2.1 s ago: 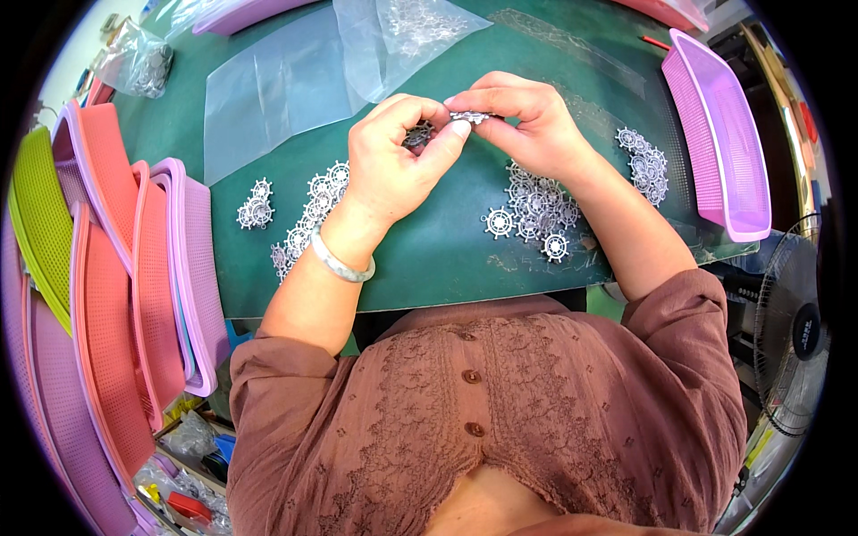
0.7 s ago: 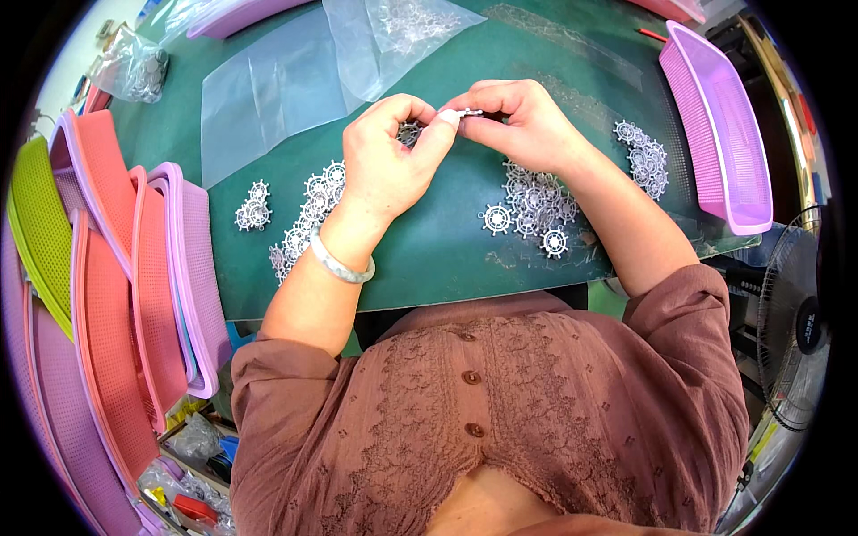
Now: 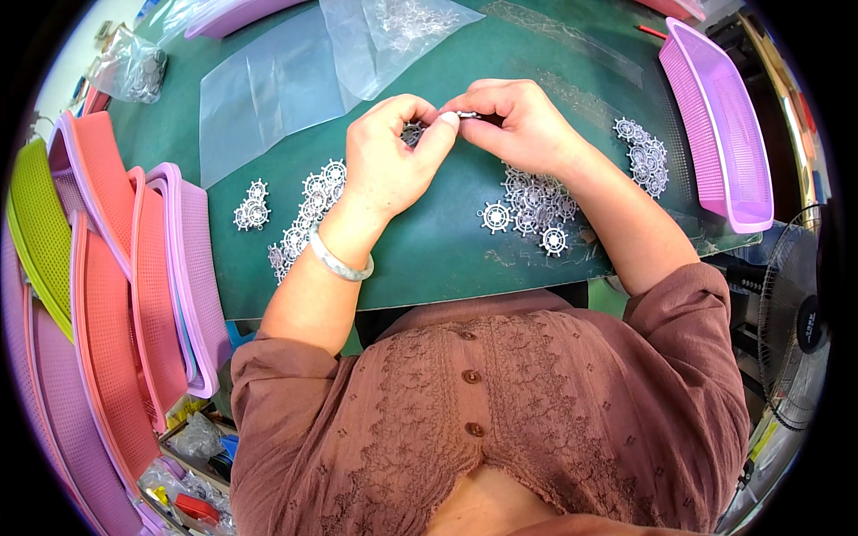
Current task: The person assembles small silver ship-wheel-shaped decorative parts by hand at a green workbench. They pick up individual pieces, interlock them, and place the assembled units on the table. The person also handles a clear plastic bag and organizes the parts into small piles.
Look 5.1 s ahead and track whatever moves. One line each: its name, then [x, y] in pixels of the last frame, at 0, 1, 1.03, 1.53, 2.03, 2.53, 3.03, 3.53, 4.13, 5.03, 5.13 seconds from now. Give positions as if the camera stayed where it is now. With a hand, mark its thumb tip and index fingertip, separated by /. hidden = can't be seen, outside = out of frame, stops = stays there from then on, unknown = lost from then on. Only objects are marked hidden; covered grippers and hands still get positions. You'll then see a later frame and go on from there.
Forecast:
silver ship-wheel charm: [412, 133] [343, 182] [350, 182] [464, 199] [443, 209] [433, 224] [446, 250] [420, 234] [425, 241] [431, 251] [430, 251]
silver ship-wheel charm: hidden hidden hidden [478, 195] [481, 200] [472, 212] [466, 213] [461, 210] [453, 206] [462, 201] [463, 201]
left hand: [448, 120]/[435, 121] [352, 148]/[365, 142] [357, 145]/[384, 138] [468, 206]/[476, 141] [457, 208]/[457, 151] [466, 222]/[469, 186] [460, 217]/[464, 199] [461, 218]/[459, 196] [447, 212]/[448, 196] [443, 208]/[453, 195] [442, 207]/[454, 195]
right hand: [461, 127]/[445, 115] [515, 205]/[494, 159] [515, 205]/[496, 160] [502, 222]/[507, 197] [499, 213]/[496, 200] [490, 224]/[487, 211] [484, 236]/[477, 218] [482, 222]/[483, 213] [473, 226]/[478, 216] [472, 225]/[470, 184] [472, 224]/[468, 181]

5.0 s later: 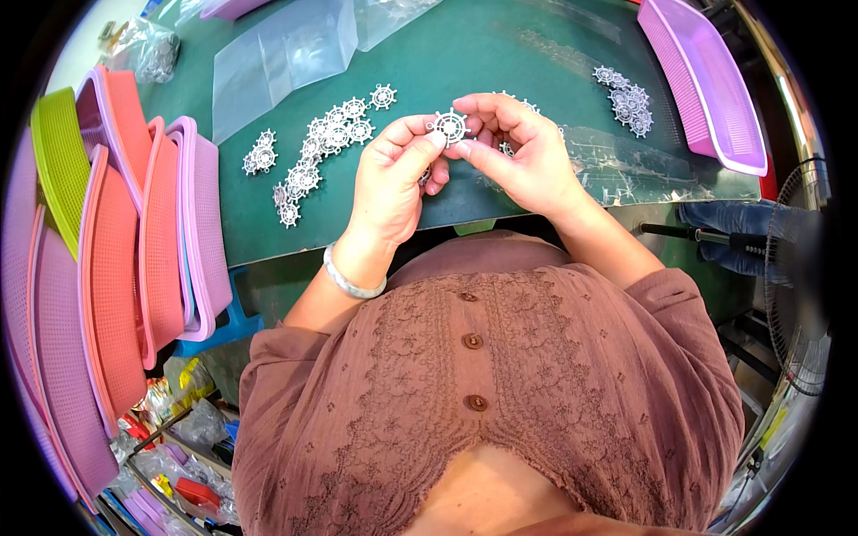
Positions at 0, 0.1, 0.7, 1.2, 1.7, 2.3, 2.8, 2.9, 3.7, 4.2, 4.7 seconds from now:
silver ship-wheel charm: [424, 174] [423, 174] [438, 167] [439, 167] [444, 173] [437, 172] [437, 178] [431, 178] [426, 191] [415, 169] hidden
silver ship-wheel charm: [450, 127] [451, 127] [469, 118] [481, 143] [456, 173] [450, 171] hidden hidden hidden hidden hidden
silver ship-wheel charm: [483, 146] [483, 146] [483, 146] [483, 146] [483, 146] [483, 146] [483, 146] [483, 146] [474, 143] [465, 141] [464, 145]
left hand: [433, 134]/[442, 123] [432, 132]/[443, 123] [410, 120]/[455, 119] [388, 116]/[452, 106] [396, 121]/[452, 106] [441, 181]/[436, 108] [434, 176]/[441, 124] [430, 172]/[439, 130] [439, 153]/[448, 147] [454, 154]/[456, 146] [450, 157]/[454, 143]
right hand: [460, 148]/[456, 111] [461, 148]/[455, 110] [482, 127]/[471, 100] [497, 143]/[476, 119] [484, 168]/[448, 152] [473, 164]/[444, 154] [516, 107]/[501, 88] [528, 107]/[518, 88] [486, 155]/[478, 127] [479, 150]/[469, 101] [477, 148]/[469, 99]

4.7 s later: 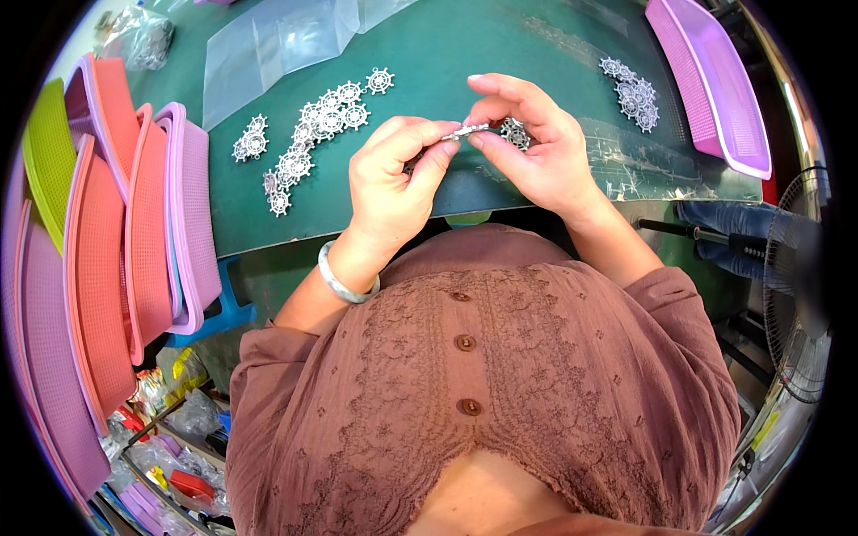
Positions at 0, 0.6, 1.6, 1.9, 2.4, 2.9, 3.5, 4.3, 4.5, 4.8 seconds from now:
left hand: [450, 145]/[454, 129] [457, 151]/[453, 130] [448, 147]/[443, 127] [449, 148]/[439, 120] [445, 148]/[441, 138] [444, 147]/[441, 135] [436, 143]/[431, 133] [351, 130]/[343, 138] [334, 128]/[319, 134] [394, 133]/[383, 121]
right hand: [479, 135]/[472, 83] [485, 137]/[470, 83] [474, 138]/[468, 79] [471, 138]/[465, 82] [472, 140]/[467, 82] [473, 140]/[467, 83] [476, 139]/[471, 82] [525, 115]/[513, 80] [526, 129]/[512, 89] [526, 127]/[510, 80]

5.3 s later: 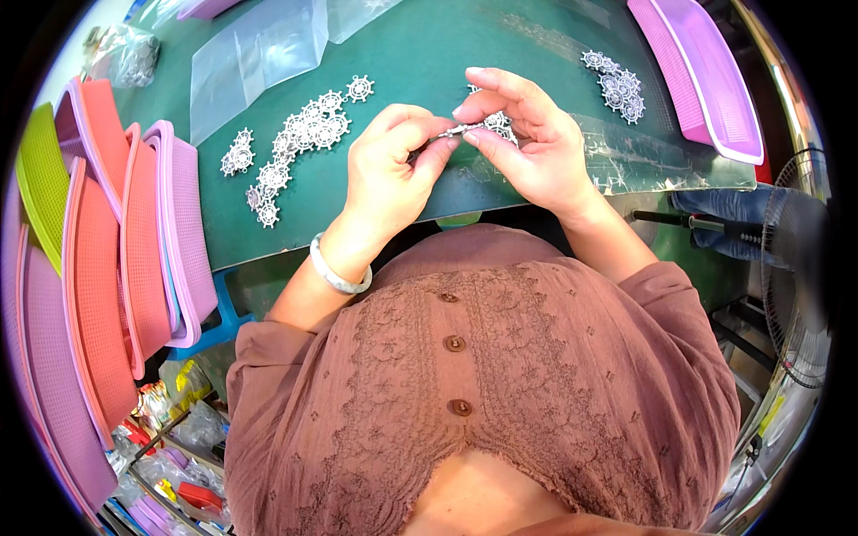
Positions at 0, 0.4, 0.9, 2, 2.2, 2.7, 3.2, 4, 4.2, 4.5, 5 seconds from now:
silver ship-wheel charm: hidden hidden [395, 160] [382, 157] [380, 157] [384, 155] [388, 158] [391, 165] [392, 165] [389, 163] [406, 180]
silver ship-wheel charm: [463, 129] [454, 132] [447, 131] [440, 133] [439, 134] [436, 134] [434, 136] [439, 134] [438, 134] [436, 132] [425, 131]
left hand: [452, 143]/[450, 127] [443, 143]/[440, 131] [438, 145]/[439, 130] [426, 144]/[426, 130] [423, 146]/[421, 129] [425, 144]/[425, 127] [429, 149]/[429, 132] [434, 155]/[433, 143] [436, 156]/[433, 145] [427, 146]/[429, 141] [408, 134]/[423, 139]
right hand: [474, 136]/[468, 75] [466, 137]/[460, 83] [462, 142]/[457, 81] [461, 142]/[452, 85] stops

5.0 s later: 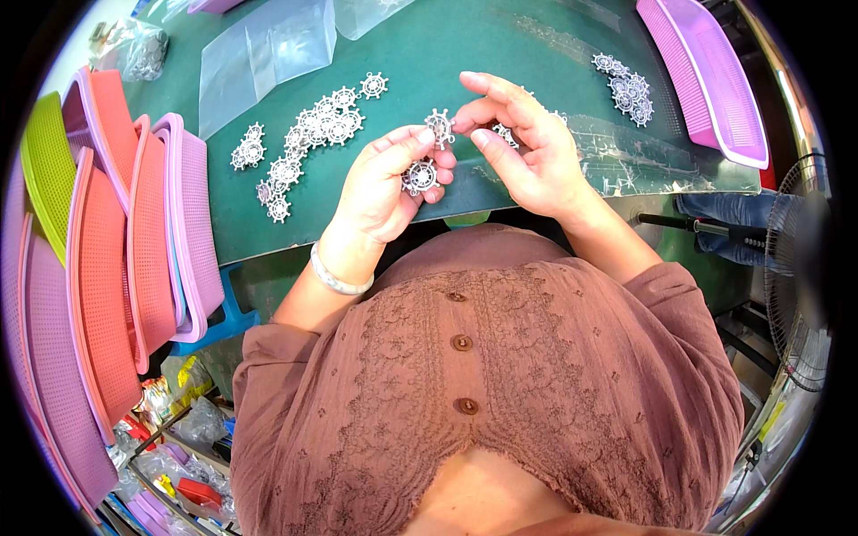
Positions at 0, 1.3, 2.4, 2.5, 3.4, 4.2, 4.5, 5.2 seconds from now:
silver ship-wheel charm: [420, 177] [419, 169] [406, 163] [406, 163] [406, 166] hidden hidden hidden
silver ship-wheel charm: [440, 129] [430, 138] [458, 139] [458, 139] [461, 142] [346, 148] stops
left hand: [423, 130]/[438, 136] [423, 129]/[440, 122] [449, 149]/[453, 131] [449, 150]/[453, 131] [446, 150]/[450, 132] [492, 152]/[477, 134] [499, 144]/[483, 132] [481, 145]/[476, 138]
right hand: [479, 136]/[466, 80] [473, 157]/[453, 100] [476, 143]/[466, 127] [476, 143]/[466, 128] [483, 144]/[476, 114] [514, 149]/[509, 122] [514, 147]/[512, 119] [508, 142]/[506, 121]

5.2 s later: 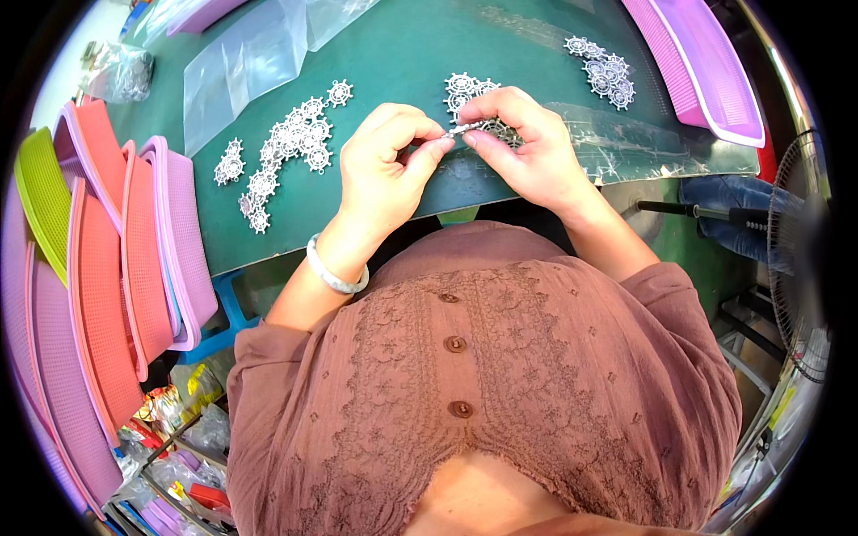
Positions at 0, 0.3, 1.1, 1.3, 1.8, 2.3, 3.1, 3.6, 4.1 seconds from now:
silver ship-wheel charm: hidden hidden hidden hidden [373, 151] [365, 150] [386, 165] [398, 174] [397, 181]
silver ship-wheel charm: [466, 127] [456, 129] [431, 136] [439, 132] [429, 129] [423, 133] [417, 129] stops
left hand: [445, 143]/[438, 137] [438, 141]/[431, 136] [426, 147]/[419, 125] [423, 142]/[420, 127] [415, 139]/[413, 125] [415, 143]/[406, 116] [399, 137]/[400, 125] [398, 137]/[407, 131] [397, 135]/[408, 136]
right hand: [474, 138]/[469, 117] [464, 137]/[459, 99] [456, 140]/[438, 98] [454, 140]/[437, 95] [449, 139]/[436, 87] [449, 135]/[432, 87] [443, 140]/[432, 85] stops

